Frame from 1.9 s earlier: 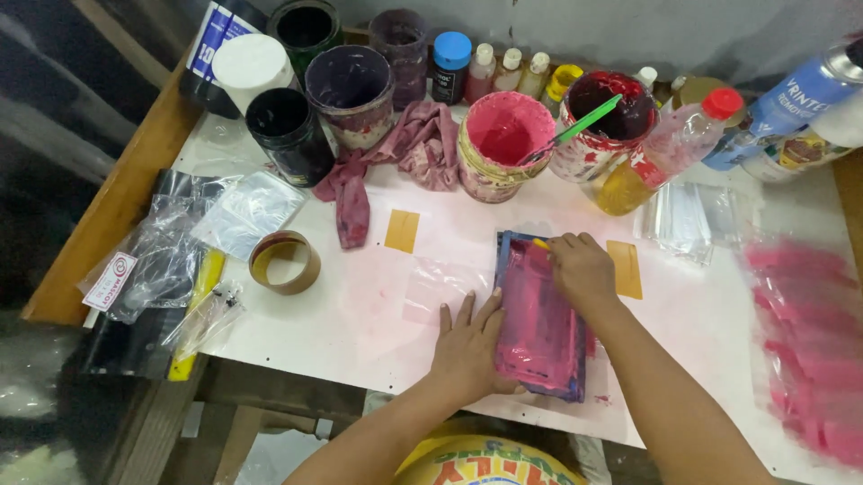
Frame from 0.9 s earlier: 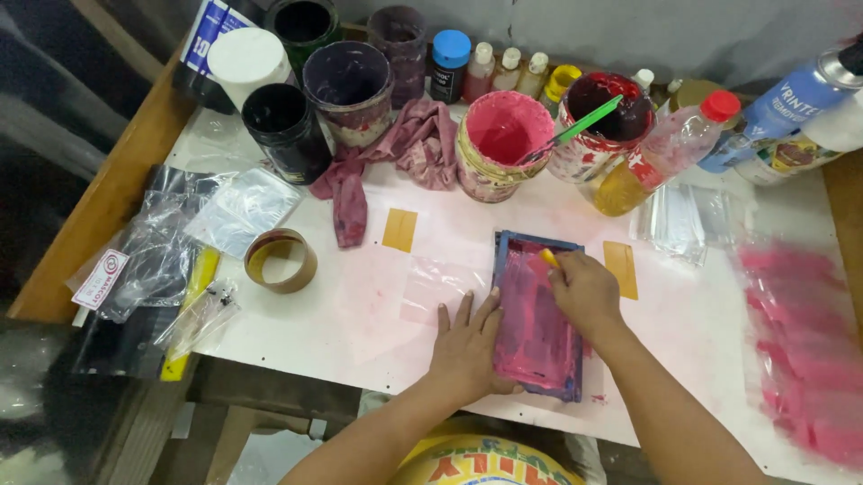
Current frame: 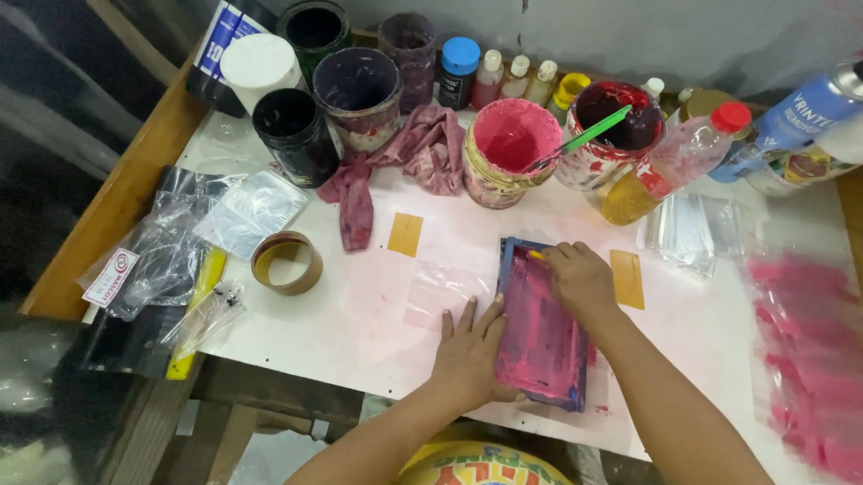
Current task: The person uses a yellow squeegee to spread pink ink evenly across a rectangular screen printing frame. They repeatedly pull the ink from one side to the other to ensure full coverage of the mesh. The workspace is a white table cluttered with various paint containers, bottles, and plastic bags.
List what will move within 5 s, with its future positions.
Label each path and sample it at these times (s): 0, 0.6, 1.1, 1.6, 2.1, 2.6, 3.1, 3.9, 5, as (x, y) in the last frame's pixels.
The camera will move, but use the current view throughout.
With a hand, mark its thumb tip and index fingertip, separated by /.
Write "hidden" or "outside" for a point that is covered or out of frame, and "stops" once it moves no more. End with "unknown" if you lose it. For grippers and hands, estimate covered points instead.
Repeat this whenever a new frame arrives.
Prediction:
yellow squeegee: (539, 257) (526, 375) (551, 301) (546, 283) (542, 266) (523, 377) (535, 369) (550, 272) (535, 346)
right hand: (549, 262)/(545, 258) (532, 378)/(536, 382) (558, 308)/(566, 320) (548, 289)/(552, 282) (550, 269)/(551, 268) (519, 396)/(533, 383) (542, 374)/(549, 382) (555, 280)/(555, 271) (541, 358)/(537, 343)

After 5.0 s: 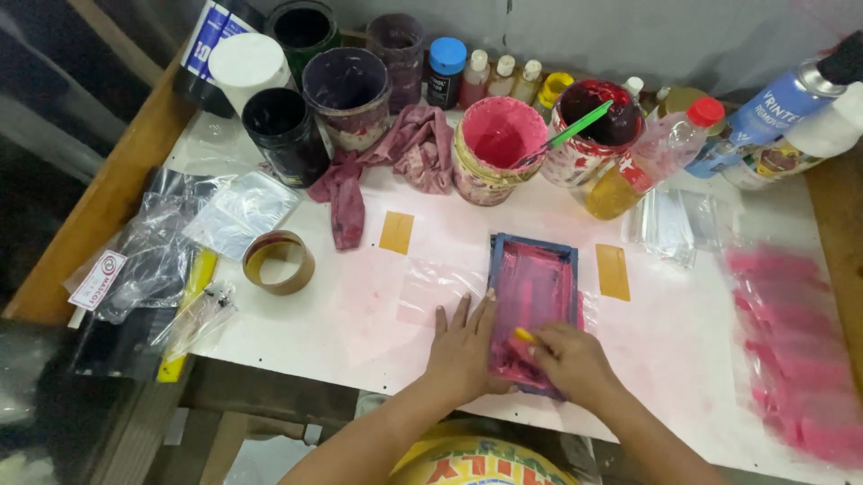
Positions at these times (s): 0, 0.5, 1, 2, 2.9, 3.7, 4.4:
yellow squeegee: (526, 338) (514, 257) (505, 353) (533, 269) (511, 370) (531, 272) (523, 295)
right hand: (532, 349)/(528, 335) (526, 260)/(516, 254) (518, 368)/(510, 349) (544, 278)/(540, 268) (511, 381)/(519, 374) (541, 281)/(536, 273) (532, 299)/(530, 298)

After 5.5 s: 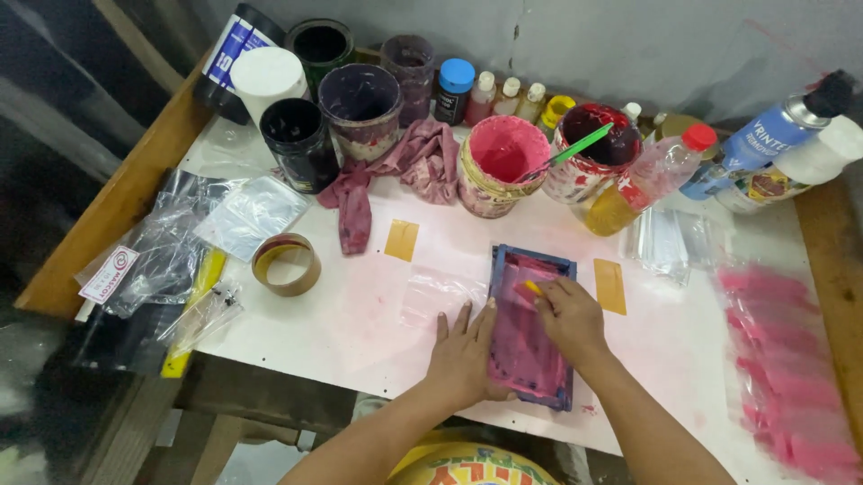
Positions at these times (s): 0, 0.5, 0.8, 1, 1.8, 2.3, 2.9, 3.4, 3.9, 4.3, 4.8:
yellow squeegee: (534, 290) (532, 283) (535, 268) (524, 299) (534, 289) (524, 267) (507, 375) (540, 307) (538, 276) (525, 299) (520, 373)
right hand: (538, 296)/(538, 284) (539, 291)/(537, 281) (544, 275)/(540, 272) (537, 306)/(530, 300) (541, 293)/(542, 302) (536, 272)/(529, 268) (507, 390)/(514, 376) (543, 311)/(541, 301) (546, 283)/(543, 275) (540, 303)/(531, 298) (526, 379)/(519, 370)

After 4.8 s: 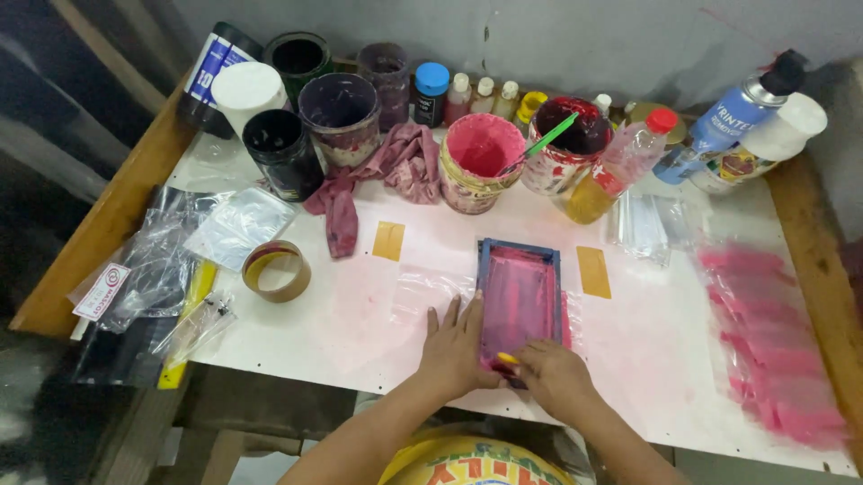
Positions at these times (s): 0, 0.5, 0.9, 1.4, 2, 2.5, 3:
yellow squeegee: (510, 360) (513, 366) (515, 379) (530, 378) stops
left hand: (507, 385)/(480, 298) (507, 386)/(483, 298) (480, 356)/(466, 286) (567, 393)/(576, 341) (665, 432)/(719, 376) (396, 319)/(381, 292) (398, 318)/(378, 289)
right hand: (518, 367)/(511, 359) (524, 371)/(519, 361) (510, 390)/(513, 365) (627, 358)/(644, 338) (625, 355)/(645, 335) (643, 360)/(632, 348) (632, 358)/(642, 340)

